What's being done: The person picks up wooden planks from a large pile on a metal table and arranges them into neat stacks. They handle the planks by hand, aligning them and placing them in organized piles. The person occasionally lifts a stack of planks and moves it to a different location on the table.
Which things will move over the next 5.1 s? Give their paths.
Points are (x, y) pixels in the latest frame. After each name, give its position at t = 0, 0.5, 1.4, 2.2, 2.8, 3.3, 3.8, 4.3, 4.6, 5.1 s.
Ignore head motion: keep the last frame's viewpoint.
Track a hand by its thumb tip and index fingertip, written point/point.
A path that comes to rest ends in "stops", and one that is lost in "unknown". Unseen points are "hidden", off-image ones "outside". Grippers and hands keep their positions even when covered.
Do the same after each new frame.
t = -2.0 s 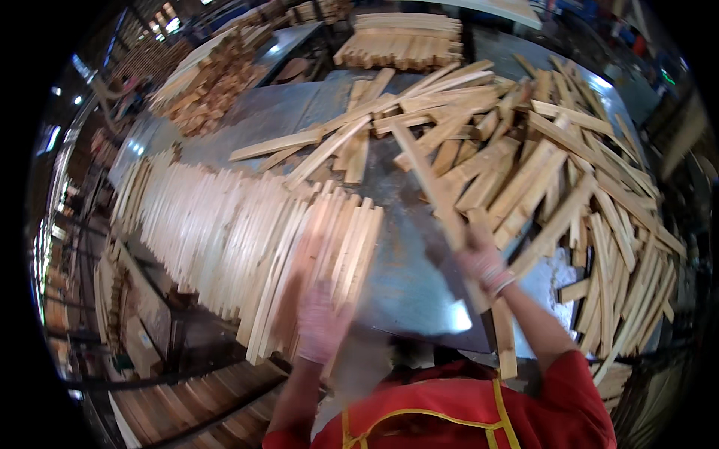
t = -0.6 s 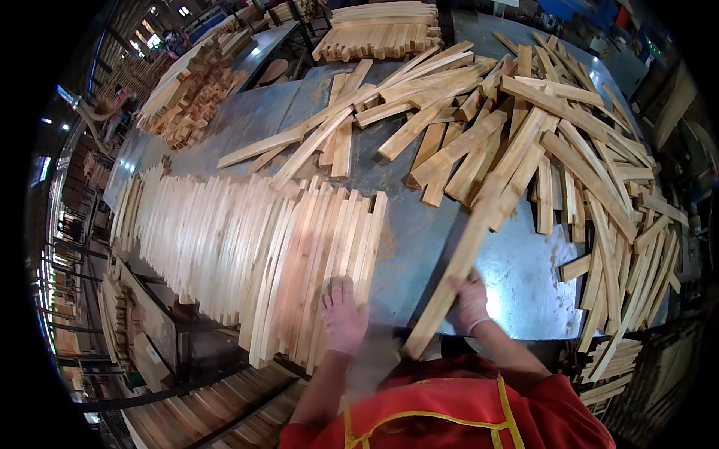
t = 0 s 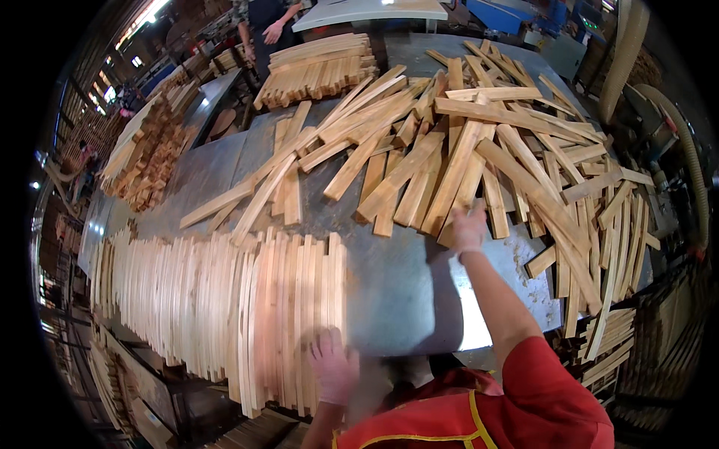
wooden plank: (466, 193) (448, 244) (347, 300) hidden hidden hidden hidden hidden hidden hidden
wooden plank: (536, 194) (531, 227) (354, 303) (355, 309) hidden hidden hidden hidden hidden hidden
wooden plank: (453, 174) (453, 174) (453, 174) (443, 261) (357, 305) hidden hidden hidden hidden hidden
wooden plank: hidden hidden hidden (513, 232) (394, 297) (367, 310) hidden hidden hidden hidden
wooden plank: hidden hidden hidden hidden hidden (440, 212) (413, 222) (399, 314) (366, 315) hidden
wooden plank: hidden hidden hidden hidden (559, 179) (559, 179) (442, 195) (412, 312) (377, 314) hidden
wooden plank: hidden hidden hidden hidden hidden hidden hidden hidden (569, 225) (552, 240)
left hand: (356, 349)/(336, 326) (432, 328)/(409, 295) (371, 373)/(351, 350) (426, 332)/(396, 305) (409, 366)/(385, 345) (413, 363)/(392, 338) (414, 296)/(390, 274) (417, 393)/(404, 376) (386, 381)/(366, 357) (467, 354)/(456, 321)
right hand: (457, 210)/(472, 204) (471, 285)/(479, 256) (362, 325)/(371, 309) (439, 311)/(434, 302) (387, 330)/(395, 311) (443, 278)/(449, 253) (492, 220)/(489, 183) (408, 339)/(415, 320) (426, 305)/(435, 281) (517, 288)/(530, 262)

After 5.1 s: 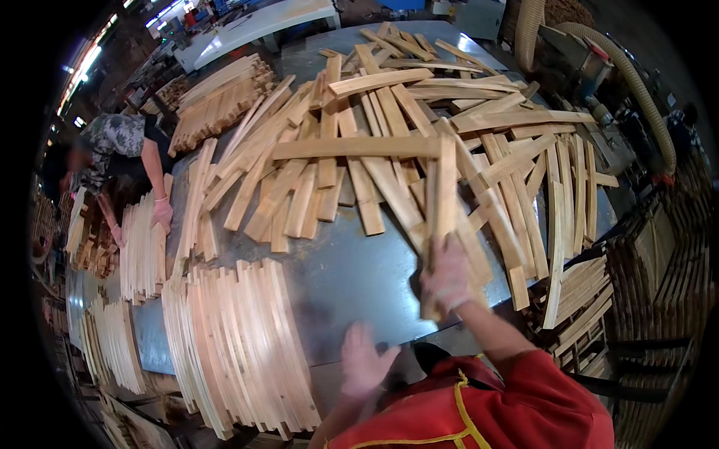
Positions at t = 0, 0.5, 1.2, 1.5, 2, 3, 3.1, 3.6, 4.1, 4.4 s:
wooden plank: (445, 213) (416, 251) (294, 323) hidden hidden hidden hidden hidden hidden hidden
wooden plank: hidden (453, 259) (304, 321) hidden hidden hidden hidden hidden hidden hidden
wooden plank: hidden (397, 213) (392, 196) (384, 244) (364, 300) hidden hidden hidden hidden hidden
wooden plank: (356, 147) (356, 147) (356, 147) (356, 147) (311, 208) hidden hidden hidden hidden hidden
bundle of wooden planks: hidden hidden hidden hidden hidden (323, 329) (328, 323) (313, 317) (276, 314) (302, 340)
left hand: (391, 349)/(368, 319) (401, 341)/(393, 302) (344, 388)/(313, 368) (379, 369)/(347, 345) (379, 351)/(352, 330) (343, 419)/(340, 410) (324, 405)/(318, 396) (295, 330)/(274, 333) (253, 352)/(230, 339) (267, 370)/(259, 351)
right hand: (430, 272)/(437, 241) (445, 290)/(452, 259) (384, 257)/(397, 234) (394, 306)/(402, 274) (344, 244)/(341, 207) (345, 308)/(353, 277) (347, 302)/(356, 273) (324, 298)/(332, 279) (322, 300)/(312, 257) (349, 341)/(342, 306)

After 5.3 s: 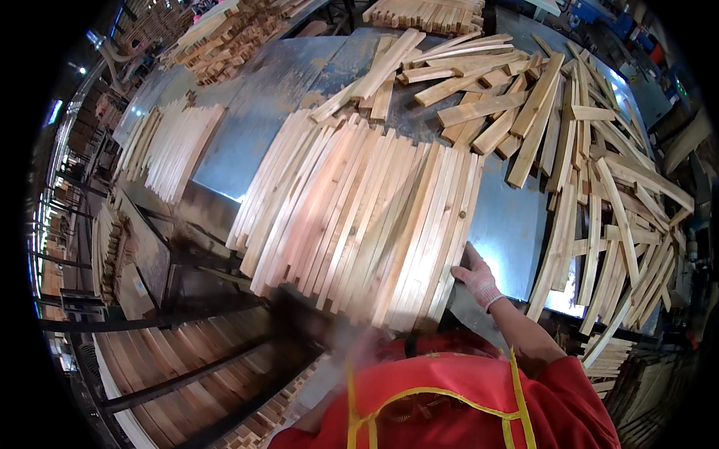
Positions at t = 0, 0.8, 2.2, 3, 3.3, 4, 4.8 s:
bundle of wooden planks: (433, 236) (414, 231) hidden hidden hidden hidden hidden
row of aligned planks: (315, 204) (298, 192) (226, 158) stops
wooden plank: hidden hidden hidden (554, 215) (344, 200) hidden hidden
left hand: (381, 330)/(392, 329) (316, 262)/(305, 232) (292, 212)/(288, 185) (468, 242)/(485, 214) (369, 210)/(377, 196) (242, 177)/(225, 158) (368, 98)/(364, 91)
right hand: (453, 270)/(464, 242) (437, 256)/(447, 233) (359, 174)/(373, 164) (506, 253)/(515, 238) (441, 231)/(429, 209) (447, 239)/(459, 224) (594, 273)/(592, 278)

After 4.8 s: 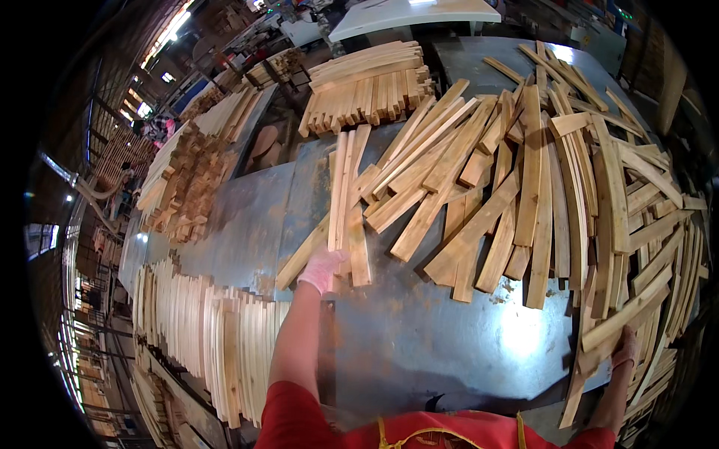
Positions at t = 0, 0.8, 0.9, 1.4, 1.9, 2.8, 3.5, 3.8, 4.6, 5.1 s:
few wooden planks: (344, 193) (313, 360) (316, 357) (324, 345) hidden hidden hidden hidden hidden hidden
wooden plank: (474, 228) (474, 228) (474, 228) (474, 228) (444, 296) hidden hidden hidden hidden hidden
wooden plank: hidden hidden hidden (569, 167) (540, 276) (342, 363) hidden hidden hidden hidden
wooden plank: hidden hidden hidden hidden hidden (524, 213) (549, 205) (454, 346) outside hidden
wooden plank: hidden hidden hidden hidden hidden hidden hidden hidden (594, 373) (582, 307)
left hand: (343, 256)/(336, 243) (333, 415)/(312, 401) (337, 409)/(313, 390) (437, 294)/(427, 260) (402, 366)/(393, 335) (310, 423)/(300, 417) (452, 383)/(448, 351) (442, 390)/(428, 361) (436, 393)/(426, 366) (470, 330)/(460, 296)
right hand: (627, 322)/(626, 321) (331, 388)/(341, 375) (331, 384)/(339, 367) (565, 229)/(582, 217) (534, 324)/(540, 290) (408, 391)/(409, 366) (531, 262)/(543, 236) (418, 414)/(428, 387) unknown

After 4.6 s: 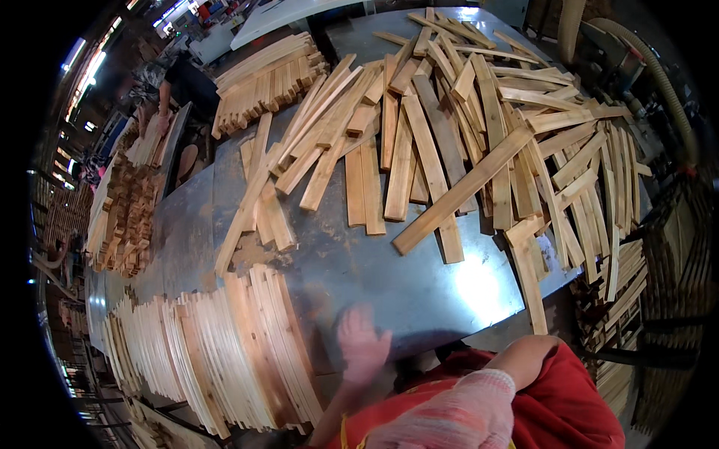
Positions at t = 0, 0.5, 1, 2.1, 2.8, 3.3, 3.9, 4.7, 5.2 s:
wooden plank: (464, 189) (453, 165) (318, 332) hidden hidden hidden hidden hidden hidden
wooden plank: hidden hidden hidden (447, 276) (295, 334) (221, 348) hidden hidden hidden
wooden plank: hidden hidden (512, 214) (490, 233) (361, 326) (319, 332) hidden hidden hidden
pair of wooden planks: hidden hidden hidden hidden hidden hidden (539, 241) (440, 237) (319, 307)
left hand: (387, 332)/(365, 304) (401, 264)/(379, 233) (364, 366)/(350, 344) (430, 359)/(419, 330) (324, 406)/(302, 388) (248, 406)/(238, 399) (273, 393)/(250, 385) (443, 356)/(414, 322) (370, 370)/(335, 352)
right hand: outside (524, 181)/(539, 165) (508, 254)/(506, 234) (462, 299)/(474, 272) (352, 354)/(368, 346) (382, 351)/(385, 325) (525, 212)/(538, 185) (439, 286)/(447, 239) (325, 341)/(333, 324)

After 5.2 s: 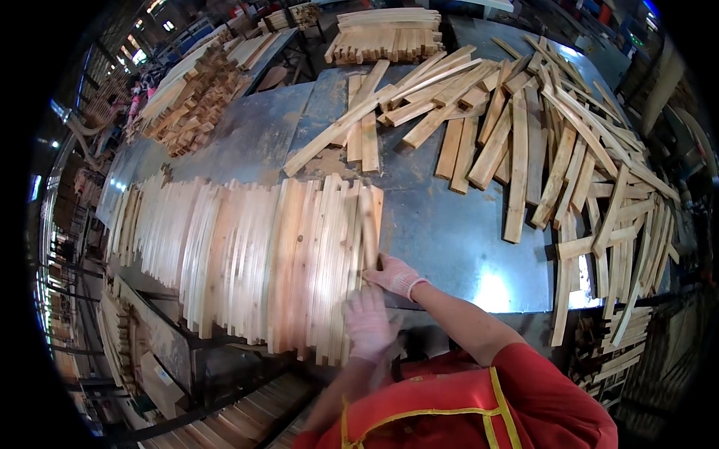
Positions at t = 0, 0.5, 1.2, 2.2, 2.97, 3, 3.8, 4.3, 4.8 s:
pair of wooden planks: (370, 241) (350, 248) hidden hidden hidden hidden hidden hidden hidden
wooden plank: hidden (583, 173) (495, 264) (446, 224) hidden hidden hidden hidden hidden
pair of wooden planks: hidden hidden hidden hidden (431, 266) (421, 268) (391, 259) hidden hidden
wooden plank: hidden hidden hidden hidden (569, 194) (569, 194) (544, 223) (515, 264) (431, 256)
wooden plank: hidden hidden hidden hidden (609, 224) (609, 224) (609, 224) (576, 225) (481, 283)
left hand: (396, 318)/(371, 288) (360, 309)/(340, 280) (484, 299)/(478, 294) (454, 286)/(425, 258) (414, 313)/(391, 294) (413, 315)/(389, 294) (470, 299)/(454, 268) (492, 314)/(488, 283) (425, 316)/(418, 301)
right hand: (368, 272)/(378, 262) (571, 199)/(580, 199) (462, 344)/(451, 339) (534, 239)/(547, 221) (428, 269)/(428, 253) (420, 271)/(419, 257) (539, 257)/(538, 245) (593, 226)/(589, 223) (486, 288)/(484, 282)

